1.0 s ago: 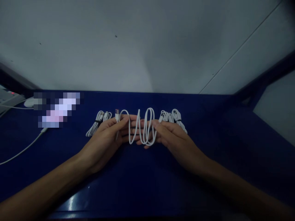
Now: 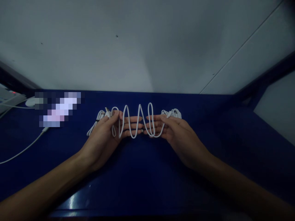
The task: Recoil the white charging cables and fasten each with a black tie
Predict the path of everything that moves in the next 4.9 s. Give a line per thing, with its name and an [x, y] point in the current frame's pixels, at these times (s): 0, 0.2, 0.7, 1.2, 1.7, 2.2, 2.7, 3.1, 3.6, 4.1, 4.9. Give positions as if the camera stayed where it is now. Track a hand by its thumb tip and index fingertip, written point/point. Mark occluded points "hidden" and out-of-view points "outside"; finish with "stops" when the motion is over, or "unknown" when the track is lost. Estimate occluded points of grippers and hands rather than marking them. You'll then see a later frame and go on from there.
white USB charging cable: [138, 122] [138, 121] [141, 120] [145, 121] stops
left hand: [123, 112]/[126, 118] [123, 112]/[128, 116] [123, 113]/[130, 110] [129, 110]/[139, 107] [128, 107]/[139, 104] [126, 107]/[136, 102] [125, 107]/[136, 104] [126, 108]/[137, 103] [126, 108]/[137, 103] [128, 108]/[140, 104] [128, 109]/[137, 103]
right hand: [157, 114]/[148, 118] [157, 114]/[147, 118] [158, 115]/[151, 118] [161, 118]/[152, 112] [163, 115]/[149, 115] [166, 114]/[151, 114] [168, 112]/[152, 112] [168, 112]/[153, 113] stops

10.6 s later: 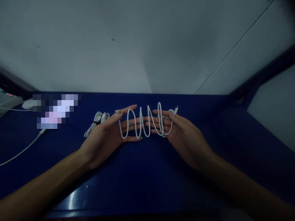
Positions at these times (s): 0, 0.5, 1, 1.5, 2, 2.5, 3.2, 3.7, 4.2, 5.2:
left hand: [125, 110]/[136, 106] [126, 112]/[139, 110] [126, 112]/[139, 110] [127, 114]/[139, 108] [126, 113]/[139, 111] [126, 114]/[138, 110] [126, 114]/[138, 110] [126, 114]/[138, 111] [126, 114]/[138, 113] [122, 113]/[135, 112]

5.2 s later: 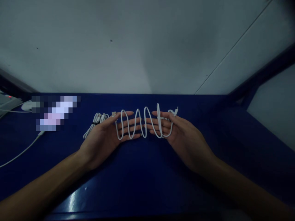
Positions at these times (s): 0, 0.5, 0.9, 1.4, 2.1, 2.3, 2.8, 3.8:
left hand: [121, 114]/[134, 113] [119, 113]/[129, 110] [118, 114]/[128, 111] [118, 112]/[128, 111] [121, 114]/[132, 112] stops
right hand: [166, 109]/[154, 113] [169, 111]/[156, 113] [168, 111]/[157, 114] [158, 118]/[153, 118] [154, 121]/[153, 121] [154, 121]/[154, 123] [153, 121]/[154, 124] [154, 122]/[149, 121]

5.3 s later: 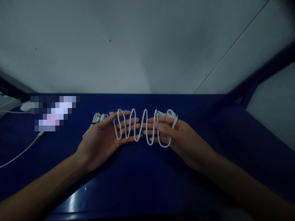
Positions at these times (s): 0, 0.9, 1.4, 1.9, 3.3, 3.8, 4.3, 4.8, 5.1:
left hand: [120, 115]/[131, 113] [120, 115]/[130, 113] [120, 114]/[130, 113] [119, 115]/[130, 113] [123, 115]/[136, 110] [119, 112]/[135, 110] [110, 107]/[131, 108] [109, 106]/[136, 110] [108, 107]/[134, 109]
right hand: [152, 121]/[147, 122] [153, 120]/[148, 122] [151, 121]/[147, 124] [152, 121]/[147, 124] [160, 114]/[149, 119] [160, 113]/[149, 118] [161, 114]/[149, 117] [164, 112]/[151, 118] [164, 111]/[148, 119]

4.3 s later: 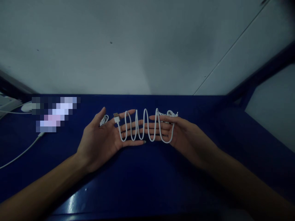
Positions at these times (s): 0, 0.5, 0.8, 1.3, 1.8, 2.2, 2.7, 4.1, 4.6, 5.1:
white USB charging cable: [144, 126] [145, 126] [145, 128] [144, 128] [143, 133] [147, 142] [139, 125] [145, 121] [143, 125] [144, 127]
left hand: [111, 108]/[132, 109] [110, 106]/[136, 110] [109, 107]/[134, 109] [112, 106]/[140, 110] [115, 107]/[146, 116] [157, 146]/[154, 118] [148, 132]/[144, 110] [143, 120]/[144, 138] [144, 128]/[140, 138] [145, 126]/[142, 143]
right hand: [161, 114]/[150, 118] [164, 112]/[151, 118] [164, 111]/[149, 120] [165, 111]/[145, 120] [160, 123]/[143, 127] [150, 122]/[142, 137] [140, 109]/[143, 127] [143, 114]/[149, 126] [144, 117]/[149, 129] [141, 117]/[149, 133]

